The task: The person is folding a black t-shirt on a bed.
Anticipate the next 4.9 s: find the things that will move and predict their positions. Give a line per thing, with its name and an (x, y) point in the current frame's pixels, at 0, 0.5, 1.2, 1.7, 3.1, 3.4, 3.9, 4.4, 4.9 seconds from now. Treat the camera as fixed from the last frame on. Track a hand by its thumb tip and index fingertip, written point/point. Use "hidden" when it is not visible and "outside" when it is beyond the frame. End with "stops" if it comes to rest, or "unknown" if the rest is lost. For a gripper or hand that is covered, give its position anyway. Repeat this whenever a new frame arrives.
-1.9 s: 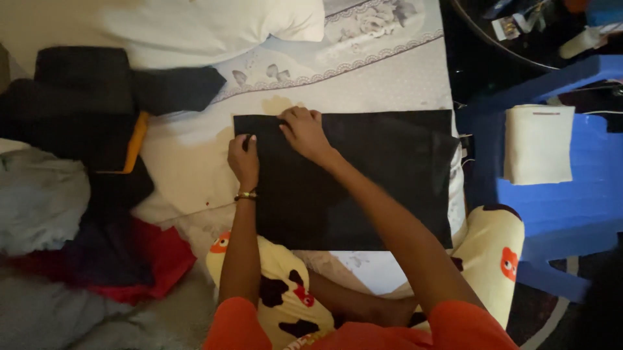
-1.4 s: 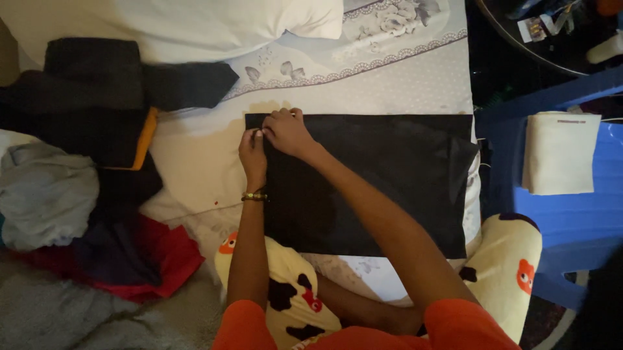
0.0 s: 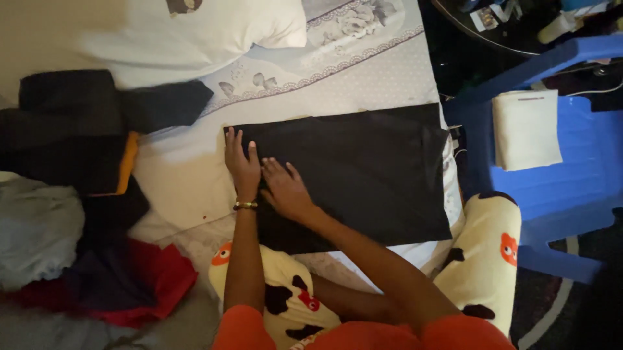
black t-shirt: (343, 178) (338, 173) (346, 174) (340, 172) (342, 170) (334, 171) (331, 168) (337, 165) (337, 165)
left hand: (252, 143)/(240, 131) (278, 142)/(272, 130) (420, 117)/(422, 108) (427, 124)/(424, 118) (438, 115)/(435, 109) (434, 116)/(430, 111) (428, 111)/(423, 108) (434, 136)/(427, 114) (421, 189)/(415, 162)
right hand: (264, 191)/(263, 167) (376, 151)/(383, 139) (446, 127)/(453, 122) (440, 128)/(448, 127) (419, 143)/(414, 137) (412, 151)/(418, 143) (414, 198)/(421, 192) (427, 192)/(426, 202) (430, 197)/(436, 193)

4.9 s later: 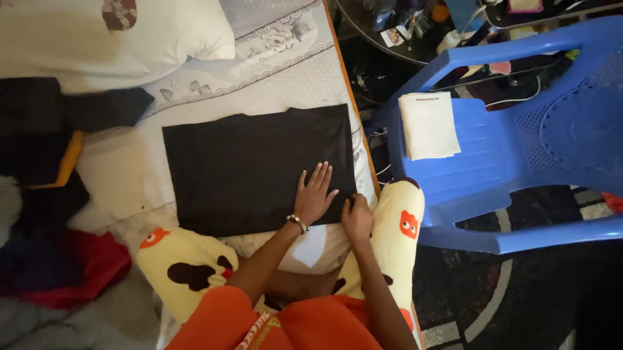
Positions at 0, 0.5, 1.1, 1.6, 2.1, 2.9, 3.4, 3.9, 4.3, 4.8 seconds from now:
black t-shirt: (261, 170) (261, 171) (265, 170) (267, 170) (269, 171) (270, 165) (273, 159) (273, 165) (278, 172) (273, 163)
left hand: (337, 191)/(329, 166) (336, 190)/(328, 166) (322, 213)/(312, 187) (316, 226)/(308, 197) (289, 227)/(288, 203) (240, 209)/(245, 189) (197, 206)/(202, 200) (181, 218)/(192, 202) (182, 223)/(195, 211) (177, 205)/(181, 198)
right hand: (348, 199)/(355, 196) (349, 199)/(355, 198) (334, 208)/(335, 189) (321, 215)/(335, 190) (338, 218)/(343, 193) (363, 201)/(354, 187) (371, 189)/(361, 177) (374, 194)/(364, 181) (380, 202)/(370, 191) (379, 188)/(369, 179)

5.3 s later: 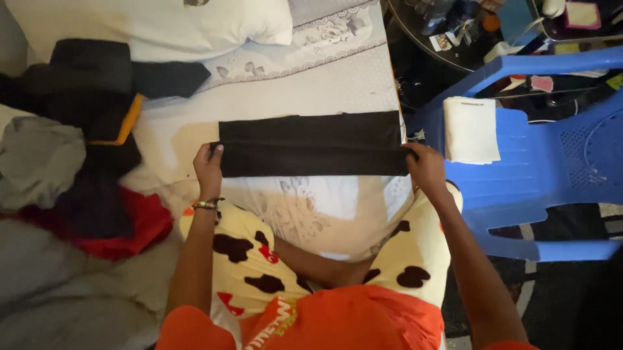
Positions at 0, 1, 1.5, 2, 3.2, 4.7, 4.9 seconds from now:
left hand: (221, 147)/(220, 145) (228, 129)/(225, 131) (231, 129)/(222, 128) (317, 146)/(314, 124) (298, 147)/(287, 126) (230, 144)/(237, 143) (224, 137)/(234, 144)
right hand: (409, 154)/(403, 147) (396, 117)/(401, 118) (396, 117)/(403, 118) (337, 138)/(343, 120) (329, 149)/(341, 128) (231, 135)/(231, 132) (230, 134)/(231, 131)

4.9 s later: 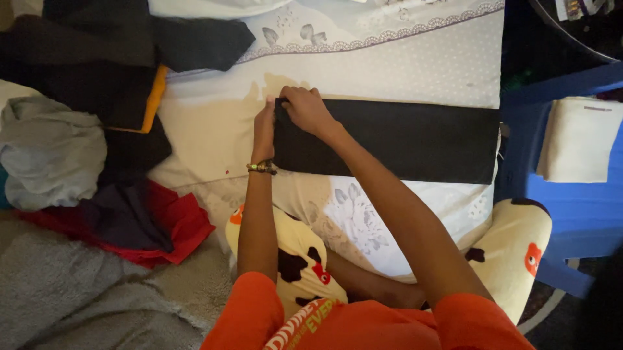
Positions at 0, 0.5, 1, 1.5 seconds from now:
left hand: (271, 102)/(282, 111) (274, 109)/(271, 105) (277, 105)/(268, 97) (273, 103)/(266, 94)
right hand: (284, 104)/(284, 100) (281, 111)/(282, 92) (278, 131)/(277, 102) (293, 167)/(292, 143)

